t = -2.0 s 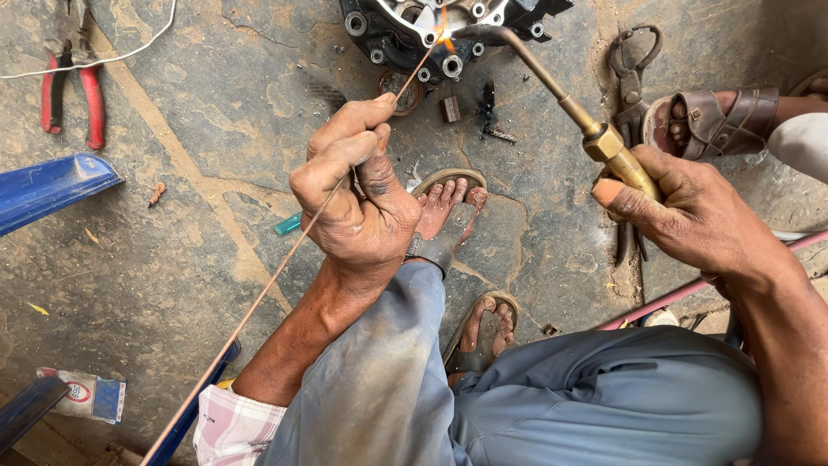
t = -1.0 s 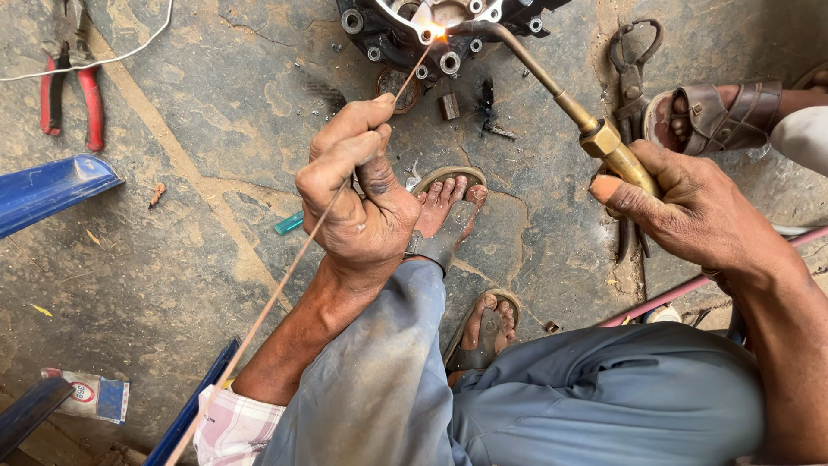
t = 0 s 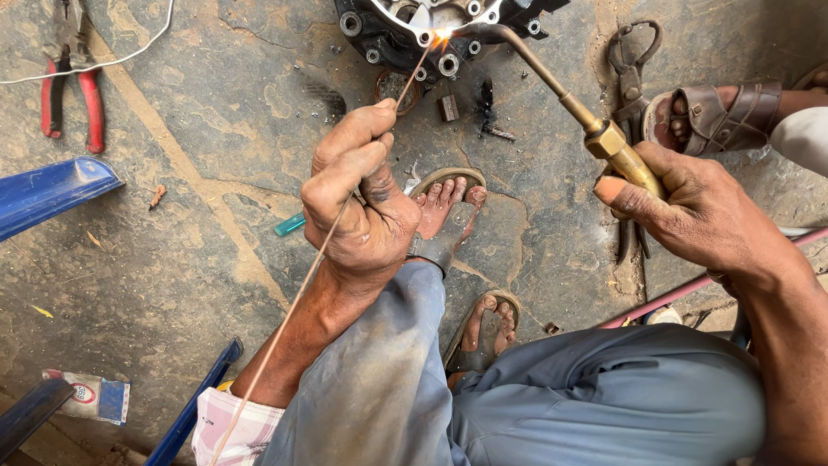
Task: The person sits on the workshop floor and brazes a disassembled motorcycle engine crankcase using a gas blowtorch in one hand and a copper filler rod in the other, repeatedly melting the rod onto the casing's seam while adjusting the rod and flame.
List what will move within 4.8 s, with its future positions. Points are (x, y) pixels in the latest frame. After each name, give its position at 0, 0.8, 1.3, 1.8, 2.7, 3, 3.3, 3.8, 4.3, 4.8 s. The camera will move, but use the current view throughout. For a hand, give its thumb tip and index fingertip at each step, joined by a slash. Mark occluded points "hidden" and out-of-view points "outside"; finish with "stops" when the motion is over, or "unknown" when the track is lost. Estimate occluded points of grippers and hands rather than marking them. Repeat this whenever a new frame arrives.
left hand: (397, 146)/(371, 150) (405, 135)/(380, 134) (405, 134)/(380, 133) (396, 136)/(371, 137) (402, 143)/(373, 143) (401, 149)/(374, 149) (402, 146)/(377, 146) stops
right hand: (601, 192)/(621, 200) (609, 189)/(621, 188) (610, 190)/(616, 183) (607, 193)/(618, 198) (599, 192)/(612, 193) (597, 190)/(620, 200) (598, 192)/(619, 198) stops

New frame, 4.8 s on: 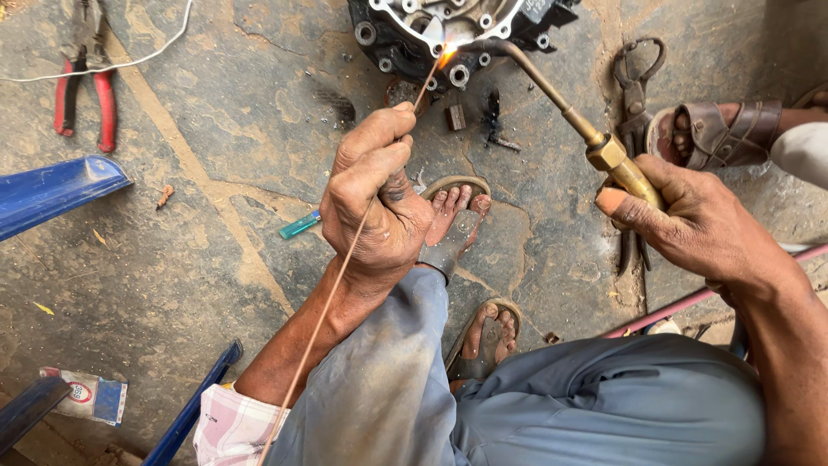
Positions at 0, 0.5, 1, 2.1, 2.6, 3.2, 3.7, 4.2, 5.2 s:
brass gas blowtorch: (605, 153) (611, 152) (611, 151) (570, 216) (551, 208) (545, 208) (543, 209) (605, 203) (626, 158)
long thin copper filler rod: (345, 261) (342, 263) (342, 264) (197, 285) (164, 311) (168, 306) (166, 306) (199, 264) (272, 239)
left hand: (417, 152)/(394, 151) (411, 150)/(393, 149) (413, 149)/(392, 150) (249, 233)/(222, 246) (253, 236)/(229, 247) (255, 237)/(228, 247) (255, 237)/(228, 245) (255, 216)/(217, 229) (387, 153)/(361, 153)
right hand: (603, 202)/(618, 209) (604, 203)/(622, 212) (605, 201)/(619, 208) (576, 259)/(588, 251) (553, 252)/(564, 240) (546, 251)/(561, 236) (545, 251)/(565, 241) (602, 257)/(602, 234) (611, 223)/(627, 210)

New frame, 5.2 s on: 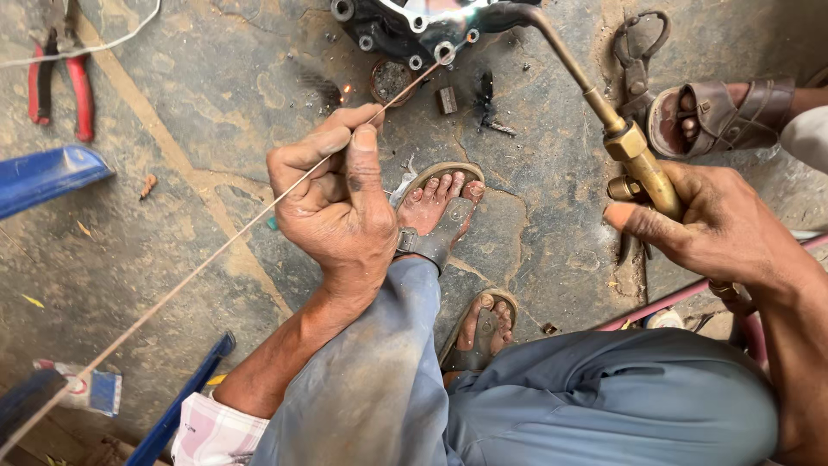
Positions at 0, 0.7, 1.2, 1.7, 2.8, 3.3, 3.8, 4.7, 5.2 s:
long thin copper filler rod: (243, 230) (255, 237) (246, 244) (247, 242) (240, 244) (243, 249) (242, 249) (244, 241) (230, 241)
right hand: (609, 210)/(626, 196) (613, 191)/(623, 185) (618, 192)/(635, 197) (620, 189)/(646, 202) (617, 191)/(642, 199) (614, 191)/(639, 201) (617, 190)/(641, 199) (623, 191)/(639, 194) (619, 185)/(625, 185)

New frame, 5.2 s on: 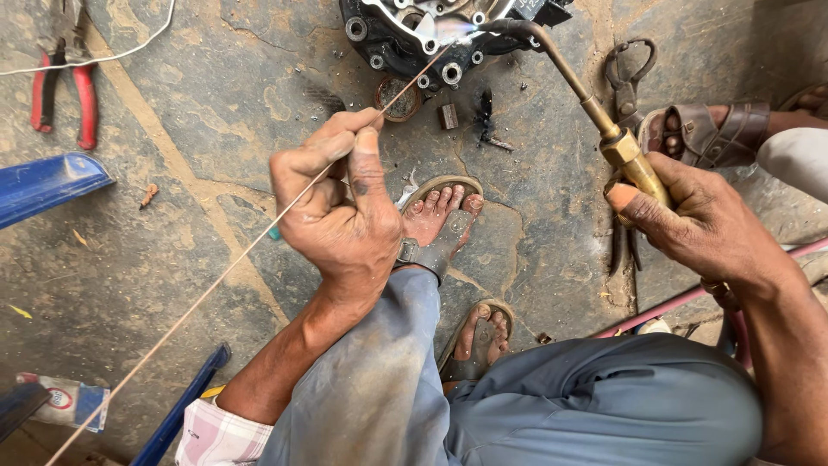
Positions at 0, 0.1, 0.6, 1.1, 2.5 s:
brass gas blowtorch: (620, 148) (617, 148) (605, 151) stops
right hand: (614, 199)/(619, 199) (611, 199)/(619, 203) (602, 201)/(614, 208) stops

